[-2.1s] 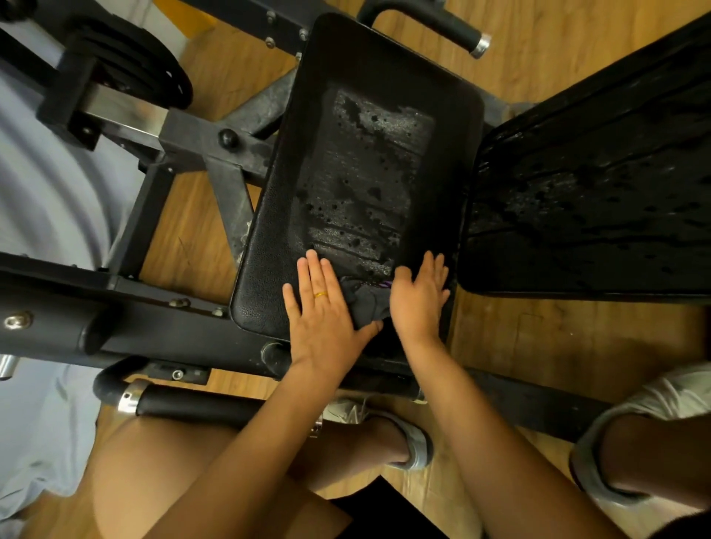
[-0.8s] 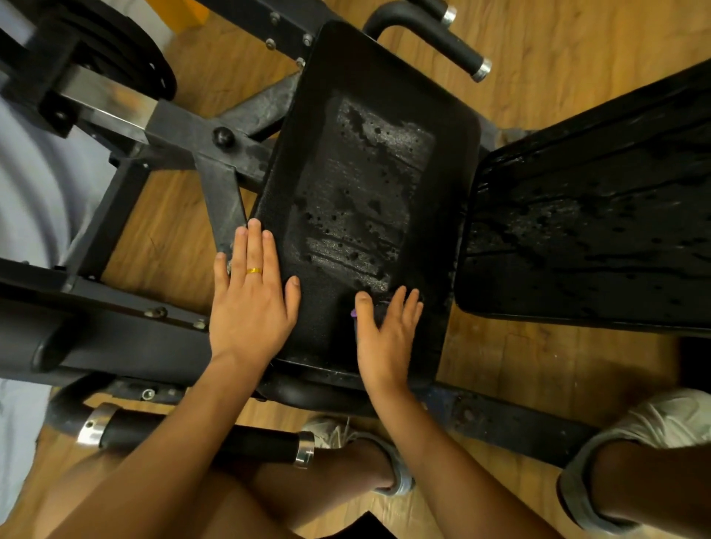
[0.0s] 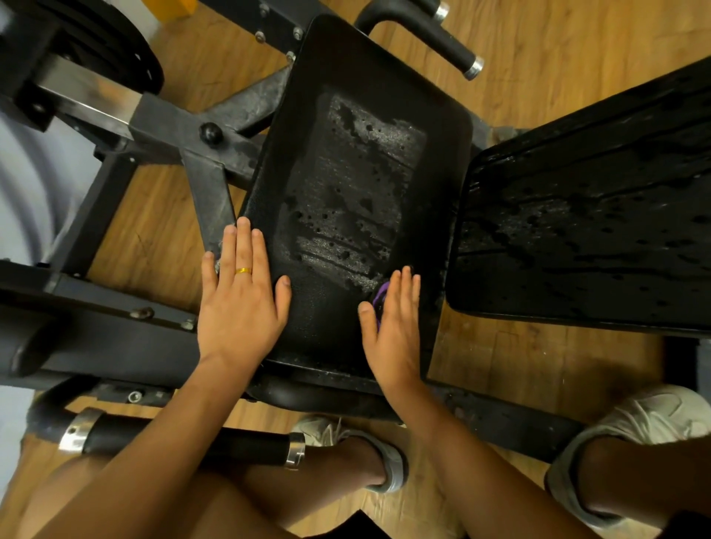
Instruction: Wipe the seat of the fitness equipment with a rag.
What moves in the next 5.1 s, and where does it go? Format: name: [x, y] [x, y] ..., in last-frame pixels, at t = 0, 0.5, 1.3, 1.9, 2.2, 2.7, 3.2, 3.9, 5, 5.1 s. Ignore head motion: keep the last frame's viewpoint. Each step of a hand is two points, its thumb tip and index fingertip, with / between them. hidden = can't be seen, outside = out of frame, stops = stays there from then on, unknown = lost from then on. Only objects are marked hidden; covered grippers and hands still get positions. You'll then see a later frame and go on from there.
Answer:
dark grey rag with purple trim: [381, 300] [391, 256] [418, 180] [423, 168] [433, 128] [413, 192] [418, 167] [372, 306] [318, 303] [320, 303]
right hand: [368, 301]/[400, 273] [390, 256]/[406, 235] [416, 180]/[428, 165] [424, 164]/[436, 149] [431, 128]/[442, 116] [415, 188]/[424, 172] [416, 173]/[427, 154] [364, 321]/[376, 282] [320, 313]/[330, 272] [324, 313]/[329, 272]

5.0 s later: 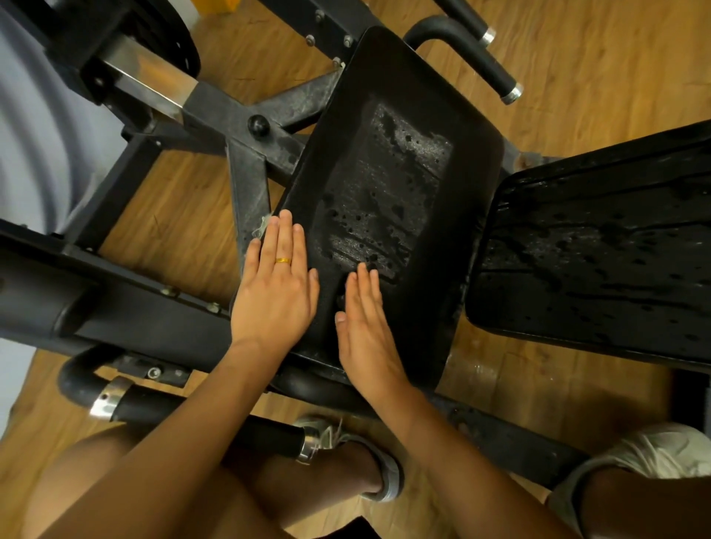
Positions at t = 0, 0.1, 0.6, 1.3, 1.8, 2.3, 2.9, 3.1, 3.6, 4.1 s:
dark grey rag with purple trim: [343, 301] [345, 302] [335, 296] [336, 280] [352, 287] [394, 314] [331, 276] [366, 298] [416, 251] [410, 265]
right hand: [344, 311]/[358, 272] [348, 312]/[357, 272] [341, 300]/[333, 262] [342, 288]/[334, 256] [354, 295]/[347, 265] [397, 316]/[392, 288] [338, 282]/[329, 253] [370, 305]/[364, 277] [414, 256]/[426, 238] [408, 270]/[423, 251]

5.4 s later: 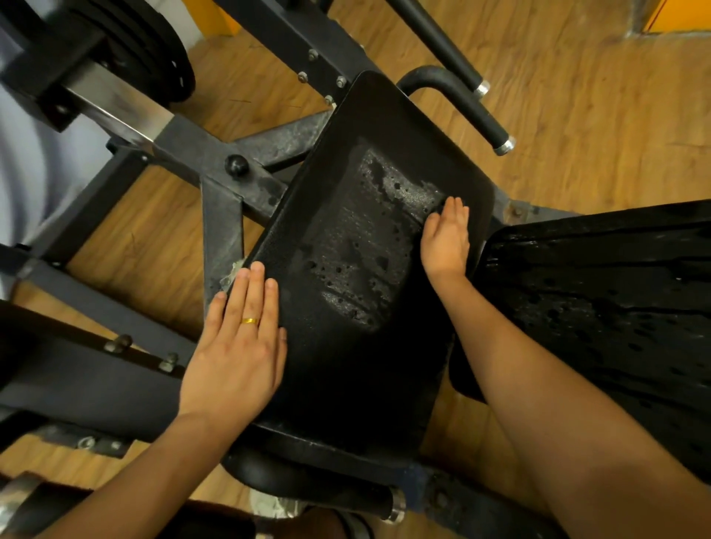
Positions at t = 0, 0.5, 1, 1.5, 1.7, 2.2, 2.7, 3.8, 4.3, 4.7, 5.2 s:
dark grey rag with purple trim: [438, 212] [441, 221] [449, 182] [439, 177] [419, 167] [404, 158] [358, 132] [443, 201] [404, 288] [414, 257] [380, 332]
right hand: [438, 213]/[455, 199] [435, 224]/[460, 209] [448, 185]/[459, 174] [438, 188]/[443, 163] [425, 183]/[423, 152] [414, 176]/[404, 138] [368, 140]/[352, 102] [445, 203]/[454, 189] [402, 296]/[416, 273] [418, 260]/[430, 245] [374, 346]/[393, 312]

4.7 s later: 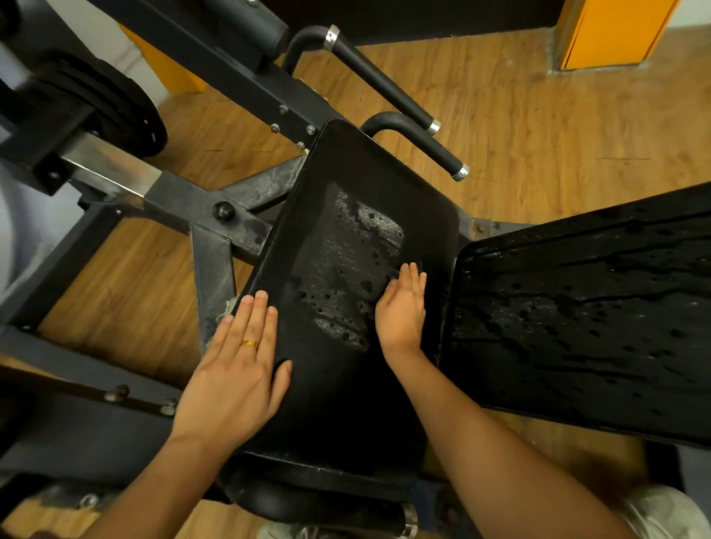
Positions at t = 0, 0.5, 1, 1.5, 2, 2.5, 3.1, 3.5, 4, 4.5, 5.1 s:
dark grey rag with purple trim: [396, 279] [372, 352] [309, 346] [297, 340] [369, 359] [354, 353] [367, 346] [383, 303] [382, 322] [404, 237] [406, 225]
right hand: [399, 281]/[408, 266] [368, 366]/[382, 332] [316, 360]/[312, 327] [303, 346]/[292, 313] [376, 366]/[371, 338] [355, 359]/[359, 330] [366, 359]/[380, 328] [382, 309]/[397, 289] [383, 330]/[398, 307] [405, 242]/[417, 225] [409, 227]/[417, 212]

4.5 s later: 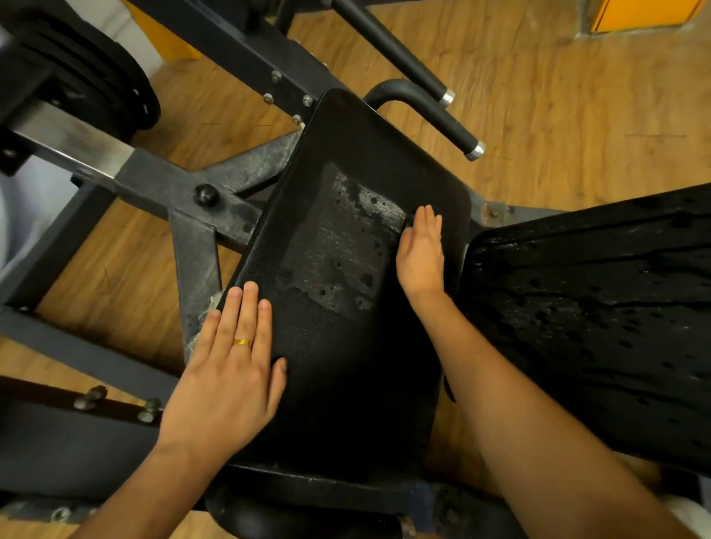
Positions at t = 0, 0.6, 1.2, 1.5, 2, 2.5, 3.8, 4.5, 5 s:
dark grey rag with purple trim: [409, 223] [411, 210] [375, 337] [329, 324] [334, 355] [324, 334] [396, 253] [391, 258] [391, 259]
right hand: [410, 230]/[424, 211] [414, 213]/[424, 195] [376, 350]/[387, 320] [333, 336]/[333, 300] [339, 363]/[335, 329] [335, 344]/[324, 309] [395, 255]/[408, 237] [392, 259]/[406, 236] [392, 273]/[402, 248]

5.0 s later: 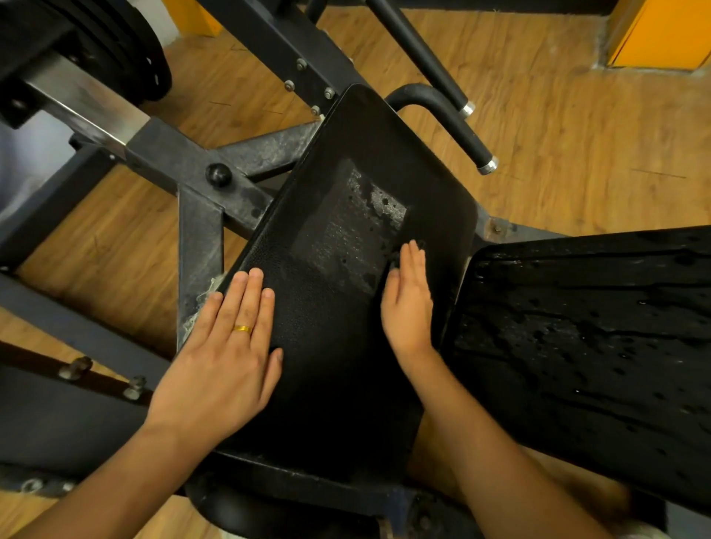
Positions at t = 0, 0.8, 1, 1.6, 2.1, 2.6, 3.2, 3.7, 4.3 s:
dark grey rag with purple trim: [396, 261] [384, 278] [357, 345] [357, 337] [378, 293] [409, 201] [389, 182] [378, 171] [371, 167]
left hand: [276, 343]/[258, 283] [276, 343]/[259, 282] [276, 344]/[258, 283] [277, 344]/[259, 283] [284, 306]/[256, 252] stops
right hand: [395, 276]/[408, 252] [381, 292]/[398, 268] [353, 347]/[373, 314] [355, 347]/[370, 314] [375, 304]/[393, 280] [410, 206]/[413, 181] [396, 197]/[387, 165] [387, 185]/[376, 152] [378, 181]/[364, 148]

